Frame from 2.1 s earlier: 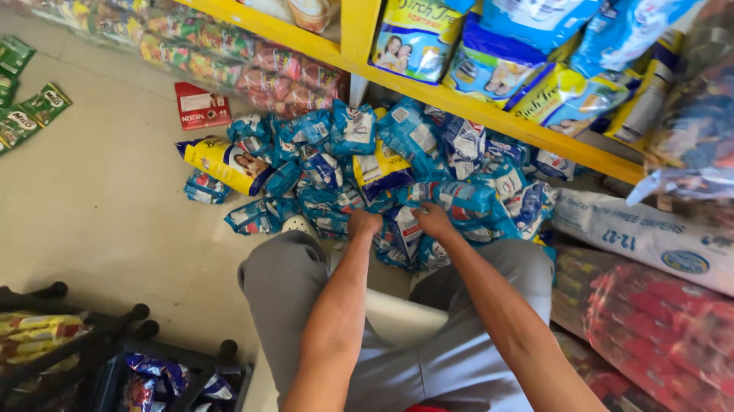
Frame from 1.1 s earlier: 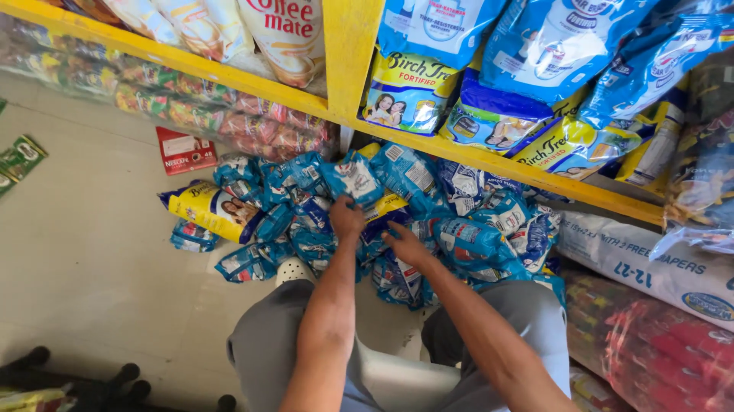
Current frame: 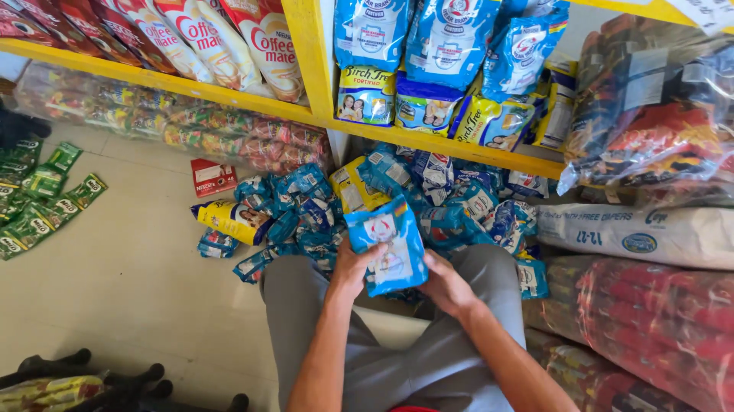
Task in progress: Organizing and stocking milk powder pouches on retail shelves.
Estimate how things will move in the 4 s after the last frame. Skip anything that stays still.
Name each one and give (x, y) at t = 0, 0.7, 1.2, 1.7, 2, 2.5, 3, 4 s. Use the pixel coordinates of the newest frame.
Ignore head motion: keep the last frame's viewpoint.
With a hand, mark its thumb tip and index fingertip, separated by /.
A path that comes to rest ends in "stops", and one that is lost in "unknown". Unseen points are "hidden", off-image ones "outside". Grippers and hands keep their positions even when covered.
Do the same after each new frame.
blue Bear Brand milk powder pouch: (387, 246) (413, 304) (442, 277) (454, 298) (455, 312) (451, 331) (441, 296) (447, 218)
left hand: (383, 246)/(379, 228) (417, 286)/(413, 275) (389, 309)/(383, 269) (392, 309)/(395, 290) (399, 319)/(398, 308) (386, 334)/(377, 320) (373, 299)/(365, 283) (372, 225)/(376, 216)
right hand: (425, 257)/(412, 248) (438, 273)/(436, 269) (493, 255)/(490, 256) (501, 276)/(495, 265) (503, 288)/(507, 262) (513, 303)/(512, 291) (521, 245)/(510, 245) (499, 262)/(520, 226)

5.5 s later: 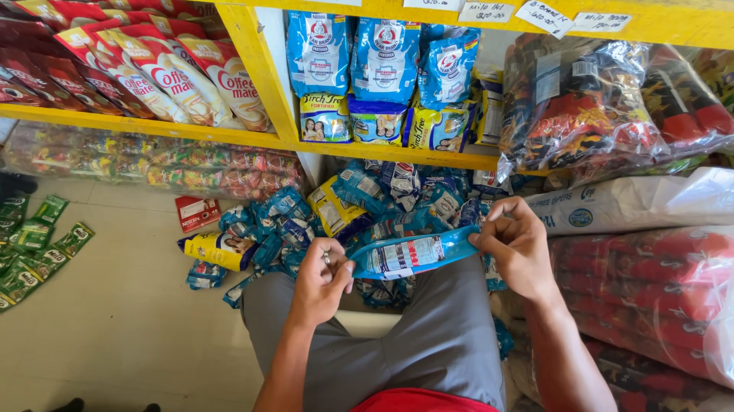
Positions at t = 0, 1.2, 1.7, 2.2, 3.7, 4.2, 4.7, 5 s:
blue Bear Brand milk powder pouch: (411, 254) (420, 239) (402, 242) (408, 236) (437, 173) (493, 118) (492, 126) (491, 104)
left hand: (350, 263)/(344, 255) (393, 272)/(385, 238) (353, 235)/(348, 209) (372, 233)/(360, 238) (452, 74)/(439, 86) (467, 213)/(450, 182) (415, 172)/(404, 165) (413, 173)/(400, 167)
right hand: (474, 234)/(490, 216) (490, 241)/(466, 207) (437, 270)/(430, 233) (467, 230)/(448, 214) (451, 194)/(435, 160) (503, 149)/(471, 130) (557, 99)/(536, 86) (567, 54)/(562, 58)

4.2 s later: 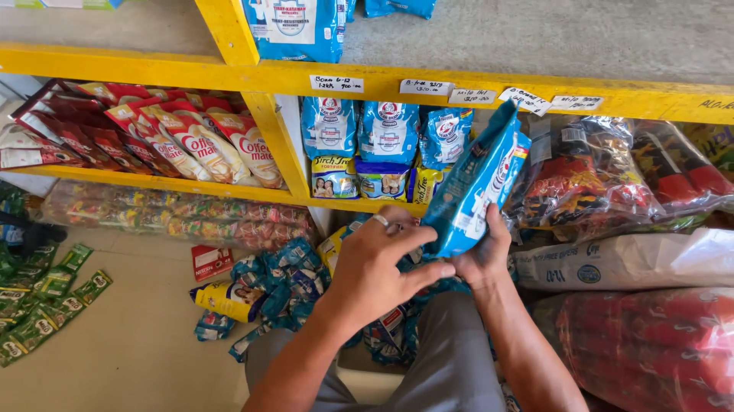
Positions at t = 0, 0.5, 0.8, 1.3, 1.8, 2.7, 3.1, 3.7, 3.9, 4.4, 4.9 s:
blue Bear Brand milk powder pouch: (479, 183) (479, 191) (476, 171) (485, 68) outside outside outside outside outside outside outside
left hand: (452, 273)/(435, 243) (405, 233)/(395, 226) (402, 235)/(390, 229) (452, 160)/(402, 65) outside (393, 16)/outside (408, 22)/outside (403, 36)/outside (403, 37)/outside (399, 38)/outside (397, 41)/outside
right hand: (495, 208)/(466, 189) (539, 166)/(521, 153) (544, 129)/(539, 132) (518, 18)/(523, 19) outside (415, 35)/outside (417, 35)/outside (421, 31)/outside (420, 31)/outside (417, 32)/outside (413, 13)/outside

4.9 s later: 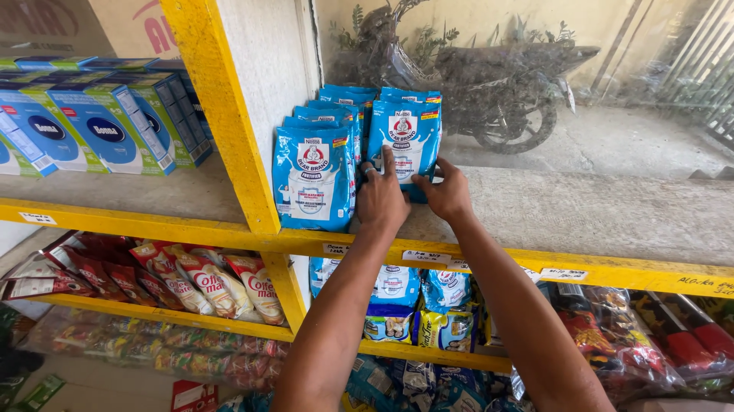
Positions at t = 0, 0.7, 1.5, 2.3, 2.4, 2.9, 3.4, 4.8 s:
blue Bear Brand milk powder pouch: (404, 147) (404, 145) (413, 201) stops
blue Bear Brand milk powder pouch: (269, 401) (269, 401) (269, 401) (269, 401) (269, 401) (269, 401) (279, 396) outside
left hand: (402, 197)/(381, 144) (405, 191)/(378, 138) (387, 290)/(369, 264) outside outside outside outside/(274, 401) outside/(362, 408)
right hand: (416, 177)/(432, 156) (414, 176)/(435, 154) (401, 275)/(413, 246) outside outside outside outside/(320, 384) outside/(424, 400)

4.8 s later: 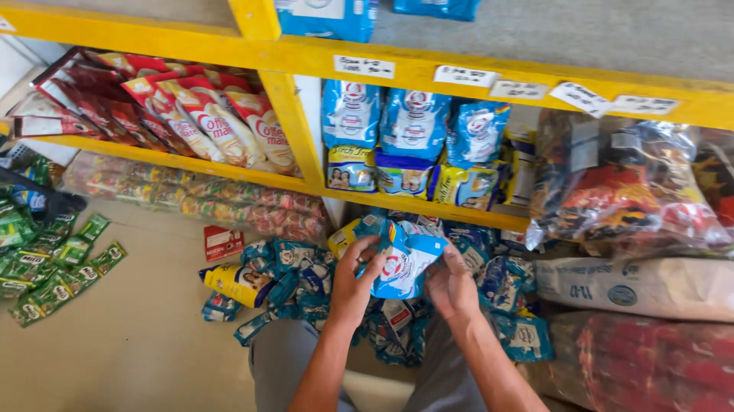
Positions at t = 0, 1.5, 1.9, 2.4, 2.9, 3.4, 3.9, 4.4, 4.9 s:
blue Bear Brand milk powder pouch: (400, 260) (380, 318) (373, 316) (438, 264) (436, 261) (423, 248) (408, 267) (392, 297) (429, 265)
left hand: (384, 260)/(378, 237) (355, 271)/(352, 273) (369, 239)/(363, 244) (412, 233)/(401, 186) (395, 224)/(406, 210) (386, 237)/(397, 233) (385, 247)/(405, 245) (354, 246)/(379, 241) (401, 267)/(394, 227)
right hand: (448, 248)/(437, 237) (501, 273)/(497, 263) (482, 266)/(476, 249) (434, 310)/(447, 240) (468, 284)/(454, 253) (460, 280)/(456, 275) (438, 302)/(429, 294) (418, 295)/(402, 257) (458, 245)/(440, 230)

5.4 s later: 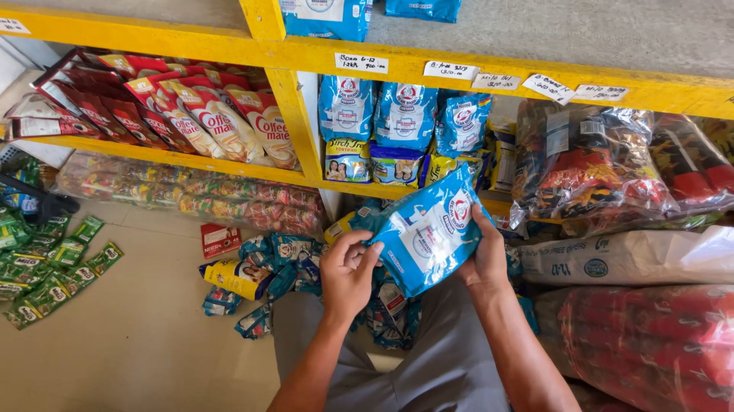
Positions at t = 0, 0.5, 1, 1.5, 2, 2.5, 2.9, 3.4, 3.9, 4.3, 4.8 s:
blue Bear Brand milk powder pouch: (427, 232) (415, 224) (416, 229) (414, 271) (408, 271) (370, 261) (353, 257) (386, 276) (410, 281) (414, 292) (405, 289)
left hand: (379, 248)/(372, 232) (370, 260)/(373, 263) (372, 275)/(372, 284) (390, 281)/(364, 238) (386, 258)/(375, 246) (313, 241)/(317, 243) (285, 249)/(292, 248) (325, 271)/(310, 254) (360, 297)/(350, 288) (360, 308)/(346, 303) (351, 287)/(353, 294)
right hand: (476, 205)/(458, 197) (466, 213)/(454, 204) (471, 213)/(465, 212) (432, 251)/(427, 245) (421, 250)/(416, 245) (445, 259)/(423, 233) (422, 279)/(423, 262) (454, 270)/(453, 262) (473, 262)/(473, 254) (479, 270)/(479, 263) (468, 270)/(463, 261)

